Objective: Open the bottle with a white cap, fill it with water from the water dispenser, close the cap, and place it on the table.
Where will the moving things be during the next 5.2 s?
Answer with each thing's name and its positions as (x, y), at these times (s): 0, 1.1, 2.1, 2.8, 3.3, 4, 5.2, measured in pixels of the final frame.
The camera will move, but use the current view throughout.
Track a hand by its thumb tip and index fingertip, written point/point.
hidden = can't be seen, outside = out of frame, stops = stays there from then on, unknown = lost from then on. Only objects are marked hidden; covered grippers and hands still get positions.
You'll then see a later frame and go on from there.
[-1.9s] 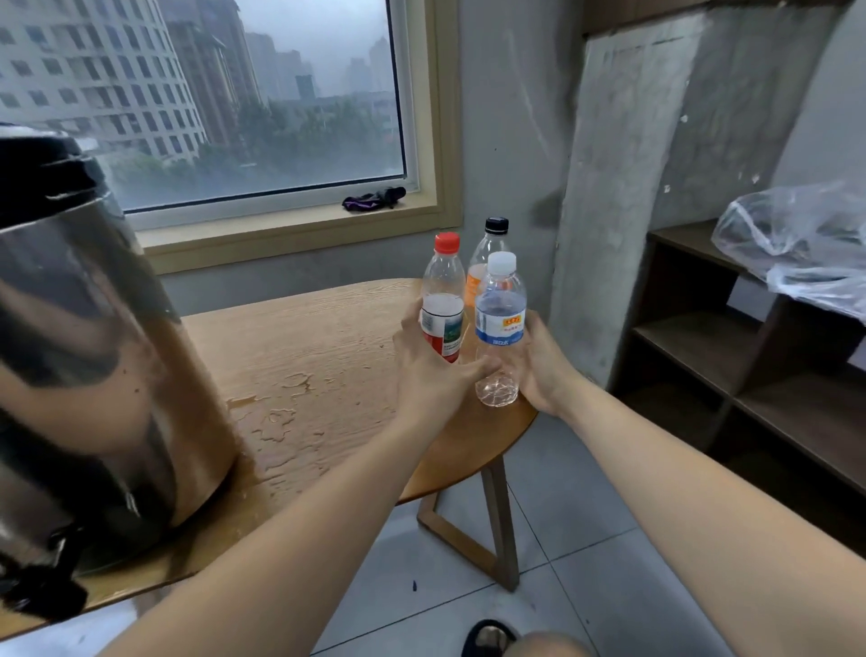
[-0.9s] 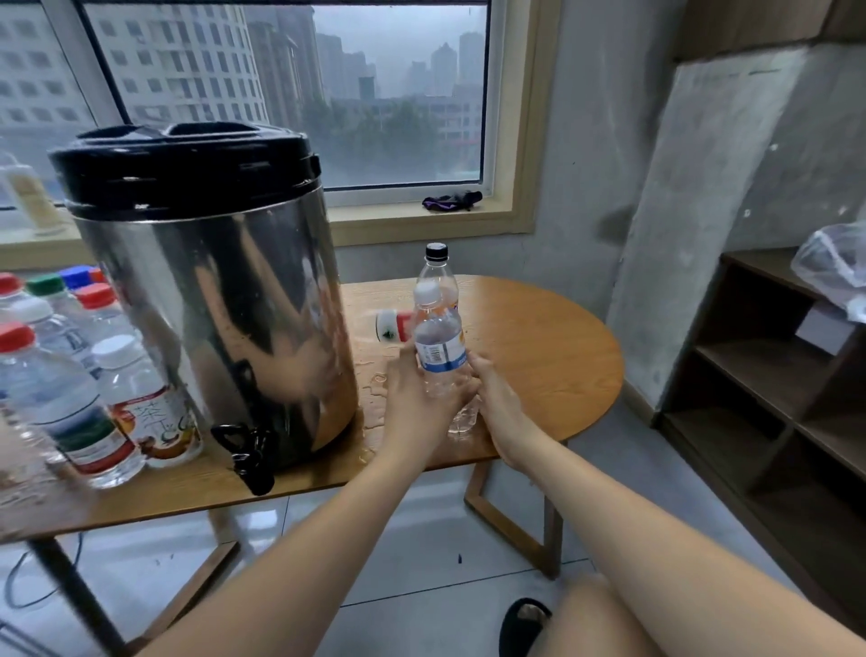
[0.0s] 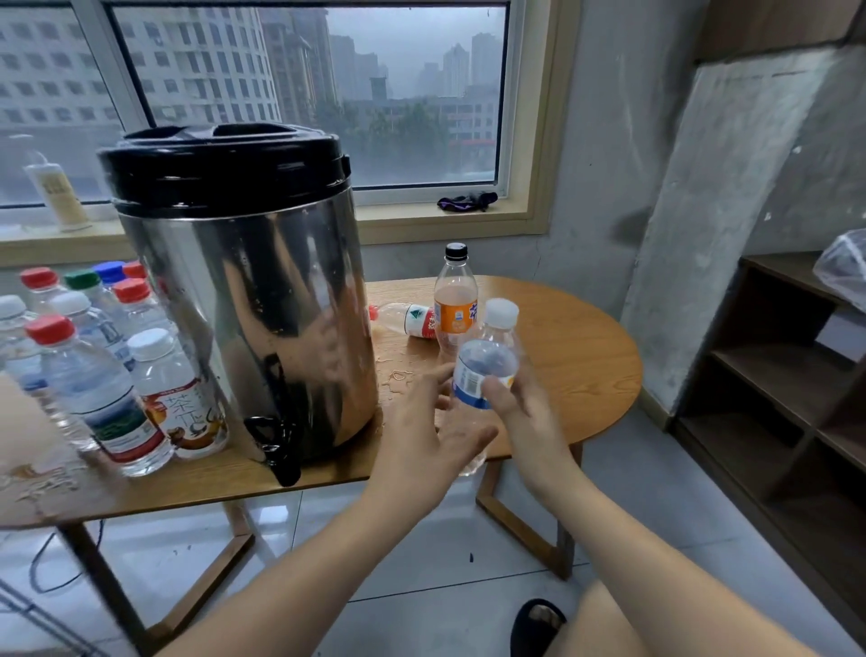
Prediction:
small clear bottle with blue label: (480, 393) (324, 601) (328, 559) (326, 561) (323, 557) (317, 560) (309, 560)
white bottle cap: (501, 313) (287, 525) (262, 486) (229, 478) hidden hidden (226, 476)
black dispenser tap lever: (264, 429) (264, 429) (264, 429) (264, 429) (272, 420) (277, 409) (293, 410)
left hand: (490, 422)/(462, 366) (264, 538)/(285, 515) (263, 500)/(253, 479) (231, 458)/(226, 444) (267, 417)/(267, 440) (272, 403)/(251, 456) (297, 520)/(293, 501)
right hand: (489, 374)/(482, 351) (294, 610)/(307, 550) (291, 579)/(323, 511) (297, 563)/(327, 510) (291, 564)/(325, 510) (287, 566)/(321, 513) (285, 564)/(314, 516)

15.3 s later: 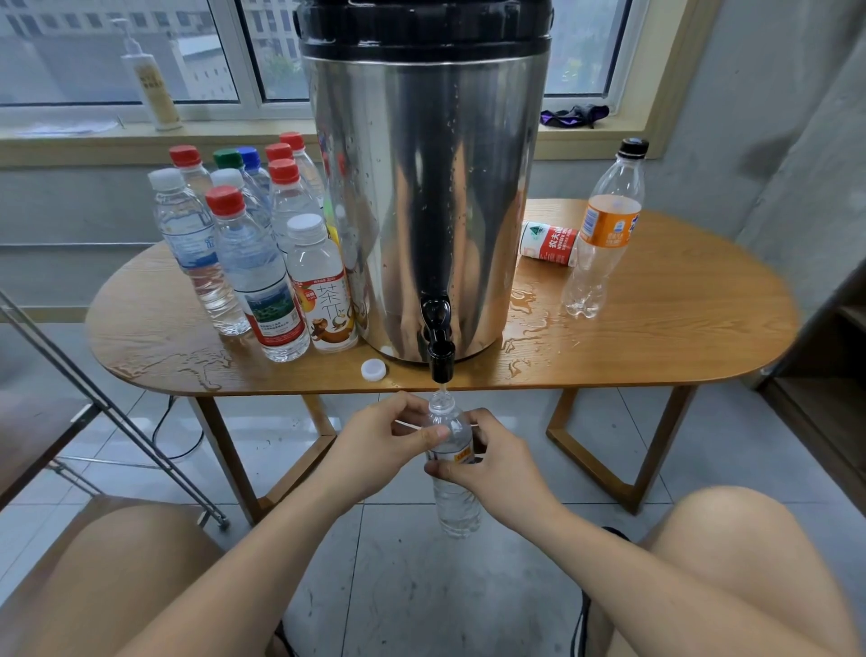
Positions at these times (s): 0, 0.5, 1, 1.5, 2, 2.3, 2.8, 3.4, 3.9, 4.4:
white bottle cap: (374, 370) hidden hidden hidden hidden hidden hidden (371, 367) (414, 398) (420, 415)
left hand: (446, 424)/(435, 408) (419, 371)/(417, 359) (422, 314)/(419, 312) (429, 310)/(422, 311) (428, 312)/(422, 310) (428, 311)/(422, 306) (432, 326)/(427, 314) (380, 368)/(376, 355) (421, 403)/(418, 393) (435, 426)/(421, 410)
right hand: (427, 466)/(451, 430) (426, 465)/(453, 430) (425, 464)/(452, 424) (427, 463)/(453, 424) (427, 462)/(453, 423) (427, 461)/(454, 422) (429, 460)/(455, 422) (425, 464)/(449, 428) (424, 469)/(450, 429) (417, 486)/(438, 436)

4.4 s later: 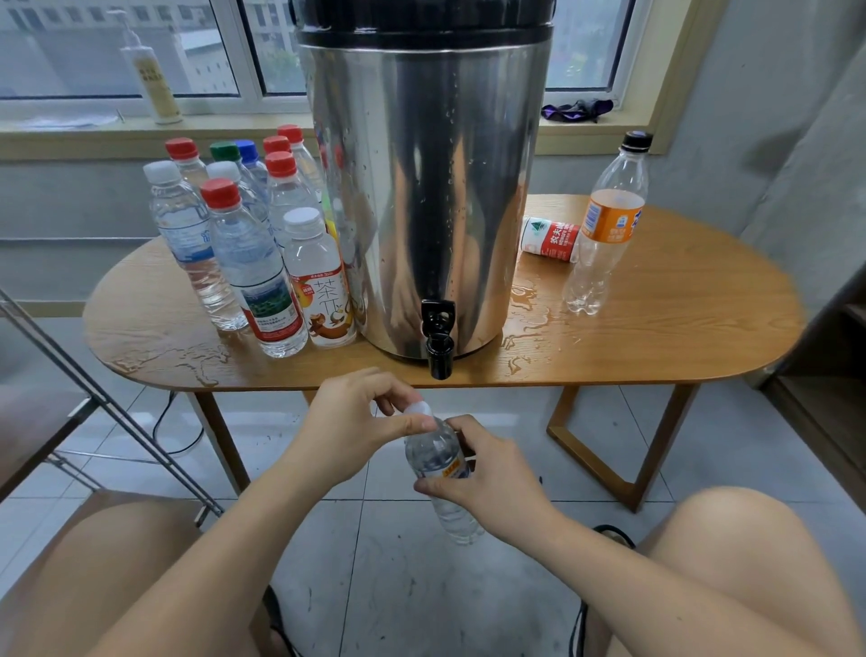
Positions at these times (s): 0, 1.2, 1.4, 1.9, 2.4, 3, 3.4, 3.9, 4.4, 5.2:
small clear bottle with blue label: (444, 474) (444, 489) (441, 480) (453, 457) (387, 438) (168, 294) (195, 272) (195, 255) stops
white bottle cap: (418, 412) (421, 425) (424, 415) (456, 389) (388, 355) (97, 195) (150, 186) (157, 176) stops
left hand: (433, 423)/(419, 407) (420, 432)/(442, 414) (420, 423)/(428, 384) (452, 488)/(442, 435) (404, 463)/(385, 410) (208, 312)/(178, 281) (218, 298)/(181, 266) (218, 283)/(172, 251) (281, 366)/(250, 337) (430, 433)/(422, 415)
right hand: (415, 484)/(436, 433) (417, 496)/(437, 439) (417, 487)/(437, 431) (431, 463)/(455, 407) (393, 468)/(416, 405) (369, 474)/(382, 444) (382, 473)/(393, 444) (391, 469)/(398, 439) (421, 430)/(429, 414) (591, 277)/(616, 268)

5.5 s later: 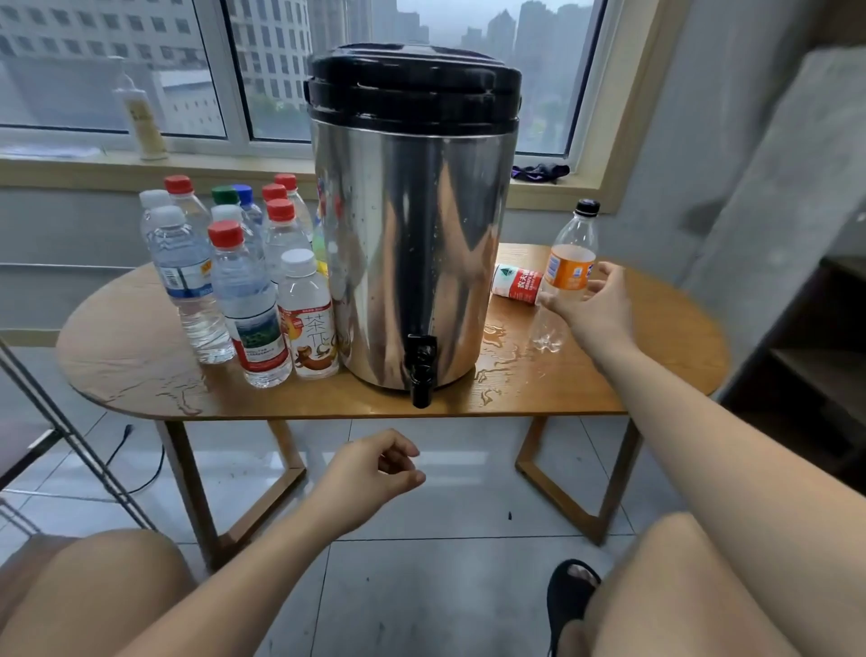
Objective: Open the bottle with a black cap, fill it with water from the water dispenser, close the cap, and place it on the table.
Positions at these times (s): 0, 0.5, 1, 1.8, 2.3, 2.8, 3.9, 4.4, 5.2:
clear bottle with orange label: (566, 278) (561, 285) (481, 419) (431, 510) (431, 502) (433, 497) (425, 496) (433, 490) (436, 480)
black bottle cap: (587, 207) (581, 210) (489, 338) (391, 446) (375, 452) (383, 445) (363, 407) (349, 402) hidden
left hand: (424, 472)/(416, 455) (408, 477)/(401, 459) (395, 457)/(389, 442) (386, 450)/(407, 431) (404, 450)/(369, 464) (392, 455)/(390, 434) (379, 415)/(366, 406) (364, 411)/(355, 381) (417, 325)/(410, 363)
right hand: (540, 292)/(597, 265) (537, 293)/(569, 275) (457, 440)/(482, 402) (411, 536)/(425, 477) (415, 527)/(429, 462) (415, 521)/(430, 458) (406, 521)/(425, 464) (411, 511)/(434, 464) (415, 497)/(441, 455)

